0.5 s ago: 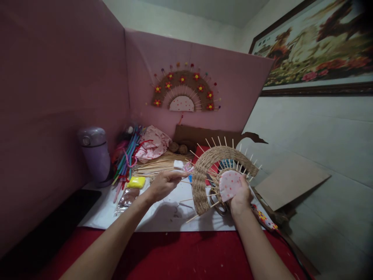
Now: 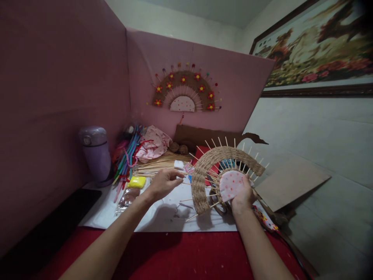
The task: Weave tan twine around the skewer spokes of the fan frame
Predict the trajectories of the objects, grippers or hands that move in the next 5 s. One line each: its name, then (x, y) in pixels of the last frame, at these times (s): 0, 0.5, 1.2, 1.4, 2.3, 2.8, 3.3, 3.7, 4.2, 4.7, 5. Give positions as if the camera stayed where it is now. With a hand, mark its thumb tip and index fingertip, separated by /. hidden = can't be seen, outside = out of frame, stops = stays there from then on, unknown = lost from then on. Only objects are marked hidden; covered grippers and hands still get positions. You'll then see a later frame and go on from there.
twine-woven skewer fan with pink center: (222, 171) (222, 171) (224, 171) (224, 171) (223, 171) (221, 171) (219, 170) (216, 166) stops
left hand: (183, 180)/(184, 179) (184, 185)/(188, 184) (186, 187)/(191, 184) (185, 185)/(193, 184) (190, 183)/(193, 183) (191, 182)/(191, 186) (189, 176)/(188, 184) (185, 173)/(185, 181) stops
right hand: (245, 174)/(242, 180) (243, 174)/(240, 180) (245, 175)/(241, 181) (245, 175)/(241, 180) (245, 176)/(238, 177) (243, 176)/(235, 177) (243, 172)/(231, 172) (229, 170)/(225, 170) (228, 171)/(226, 170) stops

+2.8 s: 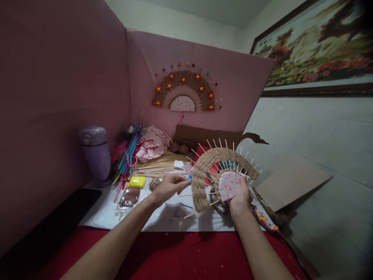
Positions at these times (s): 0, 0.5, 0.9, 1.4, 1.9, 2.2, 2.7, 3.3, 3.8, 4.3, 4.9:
twine-woven skewer fan with pink center: (221, 171) (219, 170) (216, 166) (216, 166) (216, 166) (215, 167) stops
left hand: (191, 182)/(191, 186) (189, 176)/(188, 184) (185, 172)/(185, 181) (186, 173)/(185, 180) stops
right hand: (243, 176)/(235, 177) (243, 173)/(232, 172) (229, 170)/(225, 170) (228, 171)/(226, 170) (227, 172)/(226, 170) (226, 171)/(225, 171) (225, 173)/(224, 171) stops

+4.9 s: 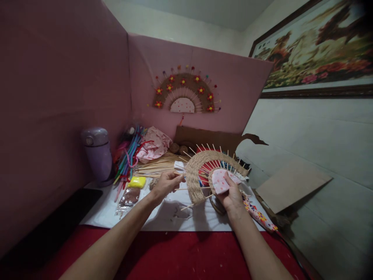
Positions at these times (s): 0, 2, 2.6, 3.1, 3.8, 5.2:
left hand: (185, 175)/(184, 182) (192, 185)/(188, 195) (193, 185)/(186, 199) (194, 186)/(188, 199) (193, 184)/(192, 191) (194, 182)/(190, 191)

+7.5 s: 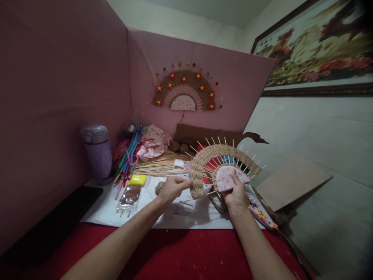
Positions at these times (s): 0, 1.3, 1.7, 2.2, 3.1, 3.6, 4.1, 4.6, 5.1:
left hand: (193, 180)/(187, 190) (184, 168)/(191, 189) (185, 169)/(192, 191) (188, 173)/(191, 193) (195, 182)/(194, 194) (195, 183)/(194, 195) stops

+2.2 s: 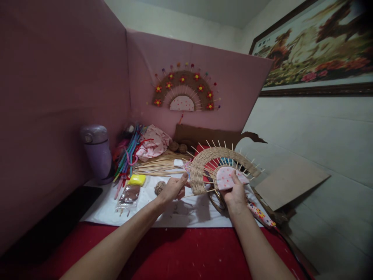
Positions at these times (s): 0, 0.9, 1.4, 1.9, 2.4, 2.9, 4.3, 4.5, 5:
twine-woven skewer fan with pink center: (221, 166) (220, 167) (220, 167) (220, 167) (219, 167) (219, 167) (221, 166) (218, 165) (212, 166)
left hand: (186, 173)/(189, 192) (193, 181)/(193, 193) (194, 182)/(193, 194) (194, 183)/(193, 194) (195, 184)/(194, 194) (194, 184)/(193, 195) (182, 169)/(195, 178) (186, 173)/(192, 176) (187, 176)/(185, 184)

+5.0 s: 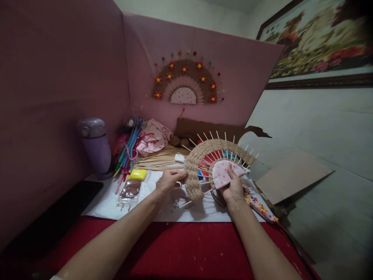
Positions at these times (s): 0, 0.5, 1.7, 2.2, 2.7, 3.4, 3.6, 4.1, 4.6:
twine-woven skewer fan with pink center: (214, 161) (215, 160) (213, 159) (212, 159) (210, 161) (207, 160) (200, 155) (182, 159) (176, 163)
left hand: (188, 171)/(186, 179) (186, 170)/(185, 178) (186, 171)/(187, 173) (184, 170)/(184, 173) (186, 170)/(185, 174) (184, 167)/(183, 170) (180, 164)/(178, 167) (168, 164)/(166, 166) (164, 173)/(163, 172)
right hand: (227, 165)/(226, 164) (228, 164)/(228, 163) (225, 163)/(226, 163) (224, 163)/(225, 163) (223, 164)/(223, 163) (224, 162)/(219, 162) (226, 161)/(216, 160) (225, 161)/(222, 163) (254, 190)/(259, 188)

